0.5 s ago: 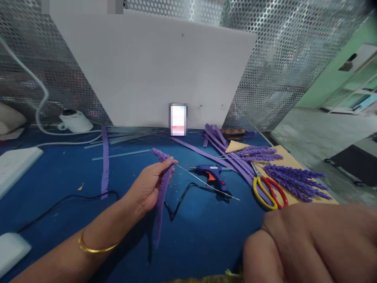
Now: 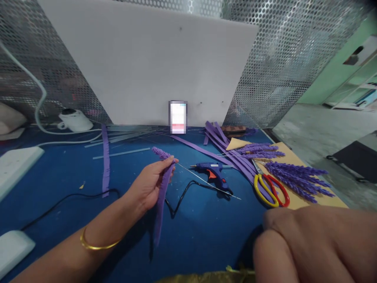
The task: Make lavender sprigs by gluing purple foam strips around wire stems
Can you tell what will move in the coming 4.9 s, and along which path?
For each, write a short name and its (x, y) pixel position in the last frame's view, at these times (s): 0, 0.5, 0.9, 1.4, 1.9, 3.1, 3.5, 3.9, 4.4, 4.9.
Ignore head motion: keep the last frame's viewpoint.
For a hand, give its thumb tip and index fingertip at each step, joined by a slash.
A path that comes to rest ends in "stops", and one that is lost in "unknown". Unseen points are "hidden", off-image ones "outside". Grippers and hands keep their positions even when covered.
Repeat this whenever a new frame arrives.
purple foam lavender sprig with wire stem and trailing strip: (171, 161) (171, 162) (168, 164) (161, 186) (166, 186) (169, 190) (168, 187) (164, 188) (161, 187) (163, 183)
blue hot glue gun: (213, 171) (213, 171) (213, 171) (213, 171) (213, 171) (213, 171) (213, 171) (212, 173) (211, 173) (223, 164)
left hand: (173, 159)/(177, 162) (176, 158)/(177, 163) (174, 157)/(174, 165) (168, 180)/(169, 186) (169, 181)/(172, 187) (171, 183)/(176, 191) (170, 182)/(174, 190) (165, 182)/(169, 189) (163, 183)/(167, 188) (165, 179)/(169, 185)

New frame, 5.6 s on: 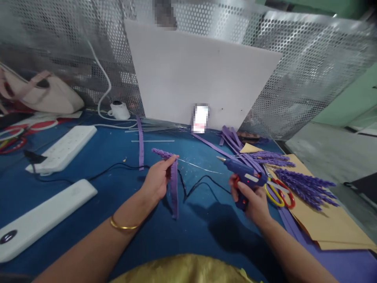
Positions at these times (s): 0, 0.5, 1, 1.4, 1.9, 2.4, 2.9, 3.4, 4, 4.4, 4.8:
purple foam lavender sprig with wire stem and trailing strip: (174, 158) (188, 167) (193, 171) (193, 171) (193, 171) (194, 170) (193, 170) stops
blue hot glue gun: (243, 174) (224, 190) (222, 193) (222, 193) (222, 193) (222, 194) (222, 195) (221, 195) (221, 197) stops
left hand: (180, 156)/(178, 157) (192, 166)/(193, 167) (198, 171)/(198, 171) (198, 171)/(197, 171) (198, 170)/(198, 170) stops
right hand: (238, 182)/(234, 180) (216, 200)/(214, 199) (214, 202)/(216, 199) (214, 202)/(216, 199) (214, 202)/(216, 201) (213, 203)/(219, 203) (213, 205)/(219, 202) (213, 204)/(220, 204) (213, 205)/(220, 204) (211, 208)/(220, 205) (211, 211)/(219, 206)

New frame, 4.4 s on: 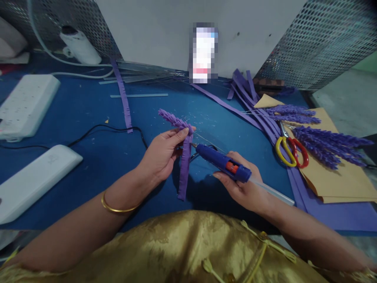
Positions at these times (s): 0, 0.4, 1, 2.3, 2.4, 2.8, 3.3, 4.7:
purple foam lavender sprig with wire stem and trailing strip: (188, 128) (188, 128) (188, 128) (178, 111) (182, 103) (201, 96) (212, 121) (223, 126)
blue hot glue gun: (225, 163) (224, 165) (222, 166) (232, 134) (232, 132) (240, 137) hidden hidden
left hand: (194, 128)/(194, 129) (194, 128)/(194, 129) (193, 127)/(192, 128) (188, 109)/(186, 108) (192, 101)/(191, 101) (223, 94)/(217, 101) (226, 125)/(222, 129) (229, 125)/(225, 137)

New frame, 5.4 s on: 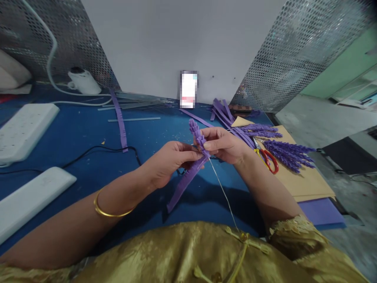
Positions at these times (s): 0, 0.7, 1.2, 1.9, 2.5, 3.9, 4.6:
purple foam lavender sprig with wire stem and trailing strip: (203, 151) (202, 151) (200, 145) (200, 144) (199, 143) (200, 146) (198, 143)
left hand: (208, 156)/(206, 159) (205, 154)/(204, 157) (207, 157)/(205, 158) (208, 154)/(206, 155) (209, 146)/(204, 149) (202, 152)/(203, 153) (204, 155)/(202, 157)
right hand: (204, 147)/(199, 145) (197, 149)/(201, 147) (193, 147)/(201, 147) (192, 145)/(202, 145) (200, 139)/(197, 135) (195, 149)/(206, 142) (190, 146)/(203, 141)

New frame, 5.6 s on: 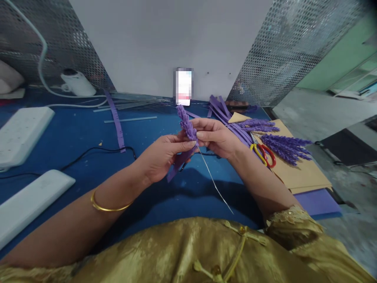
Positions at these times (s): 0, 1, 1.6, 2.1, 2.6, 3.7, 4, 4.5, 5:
purple foam lavender sprig with wire stem and trailing strip: (194, 140) (197, 144) (195, 141) (194, 136) (192, 136) (185, 152) (181, 159) stops
left hand: (200, 144)/(198, 144) (201, 151)/(198, 154) (199, 149)/(197, 151) (200, 149)/(197, 151) (201, 149)/(196, 151) (197, 152)/(191, 153) (191, 158)/(186, 161) (189, 163)/(187, 161) (188, 160)/(186, 160)
right hand: (196, 136)/(187, 128) (196, 146)/(196, 143) (185, 144)/(198, 138) (185, 138)/(199, 135) (183, 138)/(195, 136) (193, 162)/(195, 164) (187, 168)/(189, 170) (188, 170)/(190, 171) (190, 170)/(191, 172)

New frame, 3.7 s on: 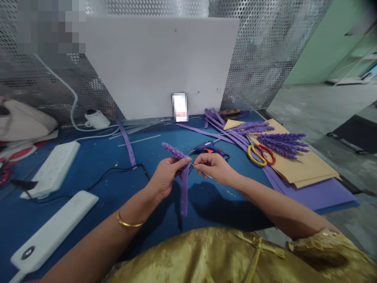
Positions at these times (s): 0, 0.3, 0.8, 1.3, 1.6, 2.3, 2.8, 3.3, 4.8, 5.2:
purple foam lavender sprig with wire stem and trailing strip: (186, 160) (183, 167) (183, 168) (185, 168) (185, 167) (186, 169) (186, 170) (185, 167) (180, 165) (177, 162)
blue hot glue gun: (209, 149) (209, 149) (209, 149) (209, 149) (209, 149) (209, 149) (209, 149) (209, 149) (213, 135) (226, 133)
left hand: (195, 159)/(191, 160) (191, 165)/(188, 168) (190, 169)/(189, 168) (189, 167)/(188, 168) (189, 166)/(189, 167) (183, 161)/(183, 164) (177, 158)/(176, 161) (171, 153)/(175, 159) (182, 160)/(183, 165) (178, 158)/(180, 162)
right hand: (194, 168)/(196, 169) (190, 174)/(192, 176) (190, 175)/(193, 177) (192, 176)/(194, 178) (193, 175)/(195, 177) (194, 175)/(195, 177) (193, 175)/(195, 177) (195, 173)/(197, 175) (213, 144)/(217, 142) (217, 142)/(216, 143)

